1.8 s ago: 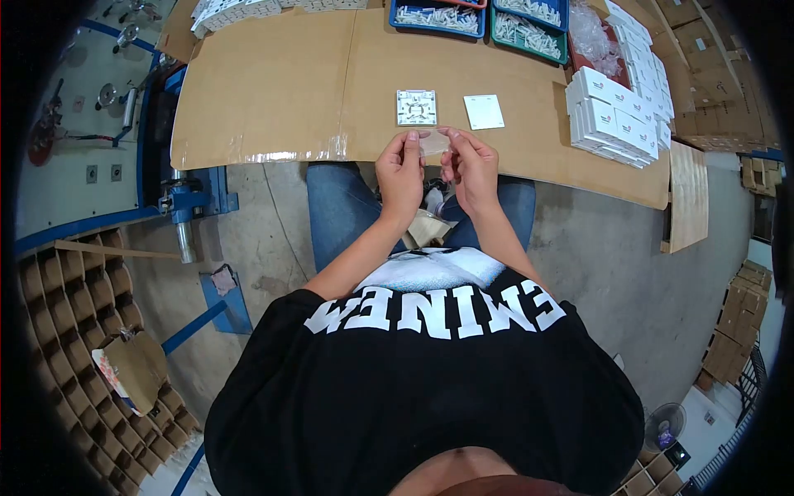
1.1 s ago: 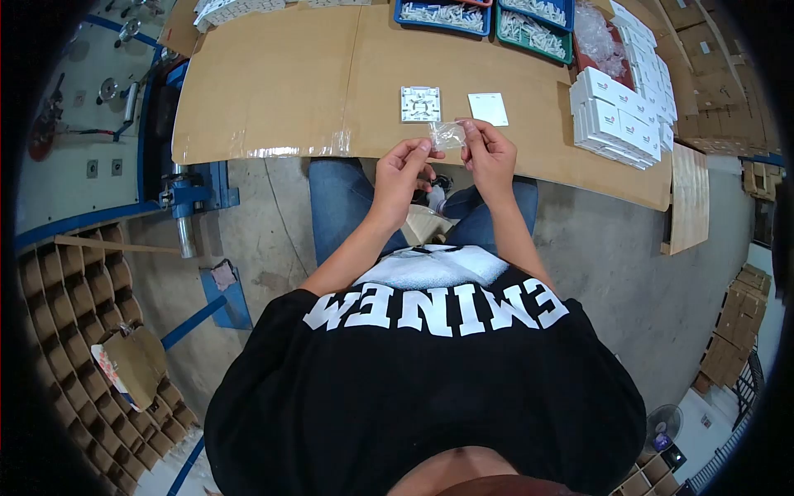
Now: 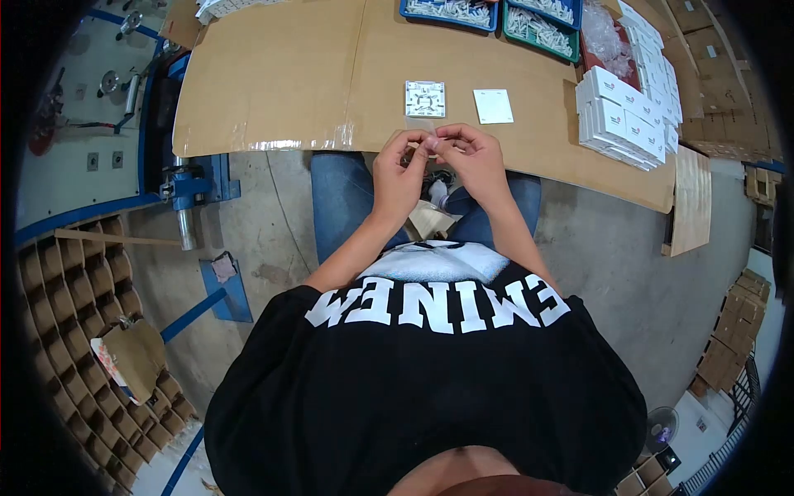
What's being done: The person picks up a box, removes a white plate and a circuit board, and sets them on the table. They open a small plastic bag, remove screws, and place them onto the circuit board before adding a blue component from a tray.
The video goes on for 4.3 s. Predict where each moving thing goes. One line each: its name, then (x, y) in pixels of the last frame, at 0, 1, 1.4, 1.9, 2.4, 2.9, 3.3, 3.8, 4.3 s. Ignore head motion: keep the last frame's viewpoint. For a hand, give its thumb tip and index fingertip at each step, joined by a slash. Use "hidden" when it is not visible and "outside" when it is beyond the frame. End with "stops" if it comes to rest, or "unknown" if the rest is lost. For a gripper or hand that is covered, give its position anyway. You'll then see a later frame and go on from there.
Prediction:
left hand: (430, 143)/(430, 141) (434, 149)/(429, 149) (415, 133)/(428, 144) (417, 133)/(427, 138) (417, 132)/(425, 125) (403, 124)/(411, 117) (410, 131)/(416, 121) (413, 132)/(419, 125) (418, 131)/(417, 118)

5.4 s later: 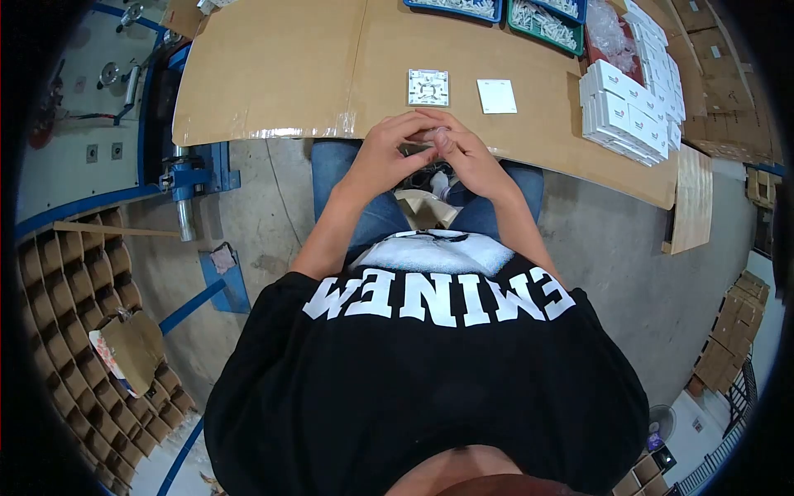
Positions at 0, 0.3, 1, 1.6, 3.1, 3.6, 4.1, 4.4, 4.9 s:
small clear plastic bag: (431, 138) (431, 141) (429, 140) (426, 138) (459, 116) (461, 115) (459, 127) (457, 130) (453, 132)
white plastic wall plug: hidden hidden hidden hidden hidden (501, 61) (468, 115) (455, 129) (451, 133)
left hand: (439, 154)/(440, 128) (440, 153)/(442, 128) (439, 154)/(436, 130) (440, 153)/(437, 130) (462, 99)/(475, 116) (459, 96)/(475, 116) (461, 110)/(474, 124) stops
right hand: (436, 133)/(414, 139) (436, 134)/(416, 149) (439, 134)/(420, 134) (466, 122)/(439, 115) (548, 27)/(549, 26) (506, 58)/(505, 55) (475, 118)/(475, 113) (469, 122)/(463, 120) (458, 123)/(456, 123)

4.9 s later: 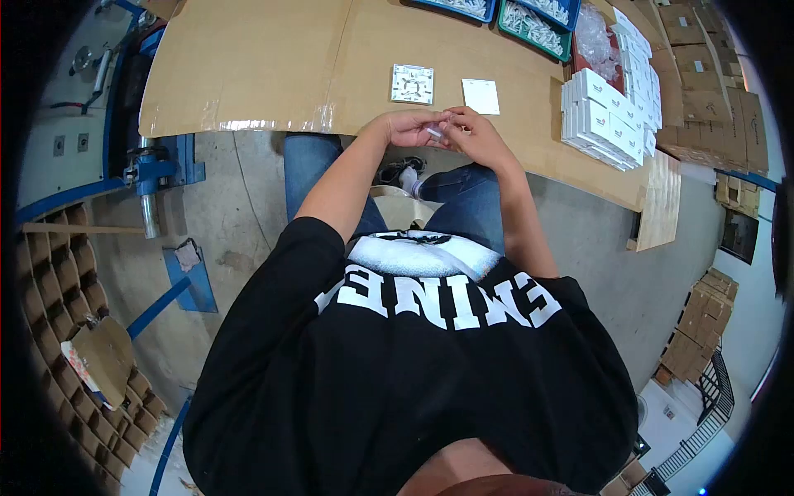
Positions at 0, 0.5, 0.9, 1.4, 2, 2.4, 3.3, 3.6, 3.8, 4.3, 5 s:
small clear plastic bag: (437, 131) (442, 126) (448, 116) (450, 115) (447, 112) (442, 120) (440, 124) (439, 122) (438, 121) (439, 126) (446, 121)
small metal screw: hidden hidden hidden hidden (473, 87) (456, 109) (445, 111) hidden hidden hidden hidden
left hand: (443, 112)/(456, 124) (443, 109)/(459, 123) (450, 101)/(466, 117) (451, 100)/(466, 117) (445, 94)/(466, 116) (442, 103)/(458, 120) (441, 104)/(458, 120) (438, 103)/(456, 118) (438, 103)/(454, 116) (436, 104)/(453, 116) (443, 101)/(463, 120)
right hand: (445, 124)/(441, 123) (463, 89)/(460, 95) (477, 9)/(474, 4) outside (478, 84)/(476, 81) (460, 106)/(460, 102) (450, 114)/(443, 110) (449, 102)/(442, 108) (437, 107)/(439, 112) (432, 104)/(433, 111) (544, 27)/(544, 25)

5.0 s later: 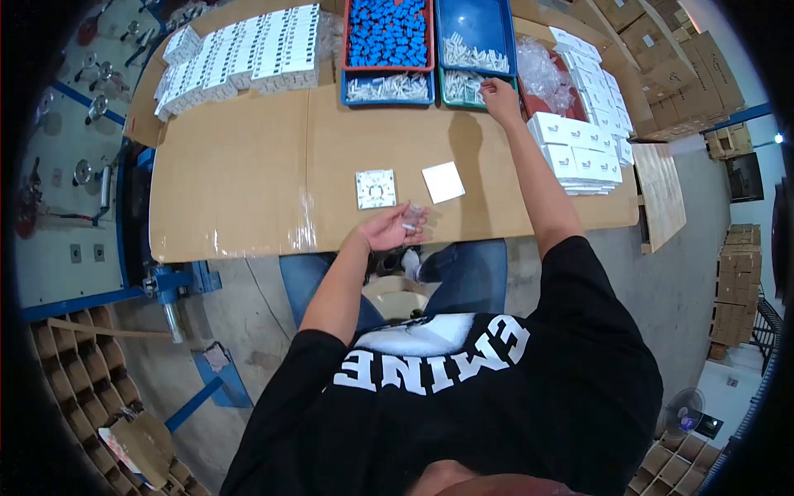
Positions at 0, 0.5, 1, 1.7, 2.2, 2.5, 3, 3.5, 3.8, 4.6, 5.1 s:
white plastic wall plug: hidden hidden (484, 49) (439, 191) (420, 214) (427, 199) (408, 210) (405, 219) hidden hidden hidden
right hand: (482, 88)/(483, 84) (480, 47)/(476, 42) (484, 45)/(485, 43) (439, 192)/(439, 187) (425, 219)/(426, 211) (430, 200)/(431, 196) (416, 207)/(414, 201) (413, 210)/(411, 210) (399, 208)/(406, 211) (404, 191)/(408, 202) (473, 101)/(474, 100)

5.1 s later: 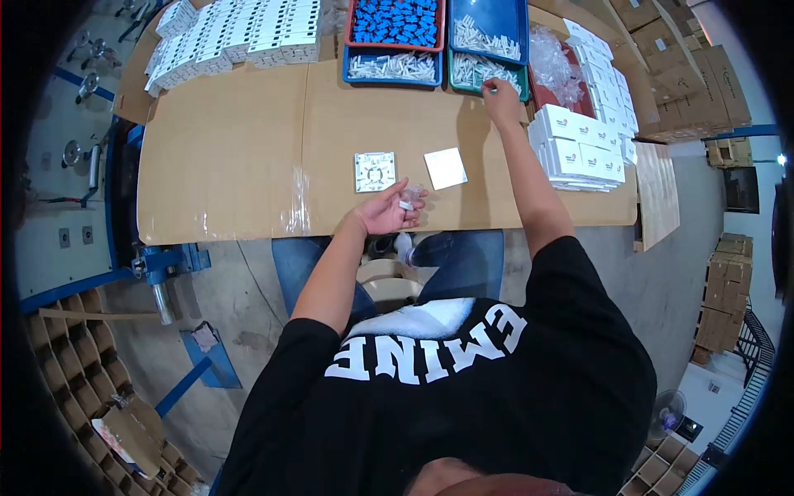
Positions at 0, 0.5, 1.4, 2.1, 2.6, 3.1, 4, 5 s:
small metal screw: hidden hidden (436, 132) (412, 190) (409, 193) hidden hidden hidden
right hand: (482, 87)/(483, 86) (481, 76)/(480, 74) (446, 134)/(439, 129) (418, 194)/(418, 190) (414, 192)/(412, 190) (404, 189)/(407, 191) (399, 190)/(406, 199) (415, 136)/(414, 138)

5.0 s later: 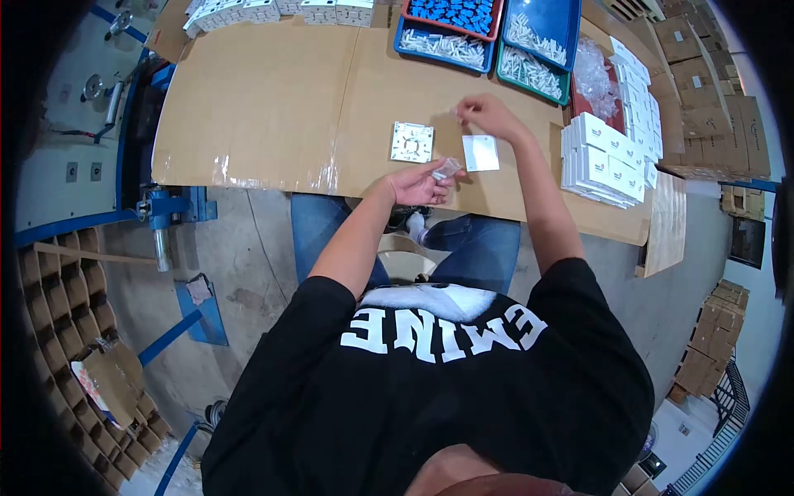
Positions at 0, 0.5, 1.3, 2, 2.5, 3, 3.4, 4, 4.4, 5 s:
small clear plastic bag: (445, 170) (444, 168) (431, 220) (421, 247) (419, 242) (420, 243) (431, 241) (437, 234) (430, 224) (428, 226)
small metal screw: hidden (482, 57) (473, 196) (423, 240) hidden hidden hidden hidden hidden hidden
left hand: (445, 160)/(466, 178) (443, 152)/(467, 172) (421, 205)/(452, 212) (406, 228)/(429, 239) (413, 227)/(435, 235) (418, 229)/(438, 235) (432, 227)/(447, 236) (434, 232)/(433, 222) (420, 221)/(422, 211) (420, 222)/(420, 213)
right hand: (459, 115)/(458, 117) (483, 58)/(487, 55) (478, 199)/(483, 190) (429, 244)/(429, 238) (439, 236)/(440, 230) (435, 235)/(434, 229) (444, 241)/(441, 235) (454, 240)/(454, 228) (448, 228)/(446, 217) (444, 219)/(445, 213)

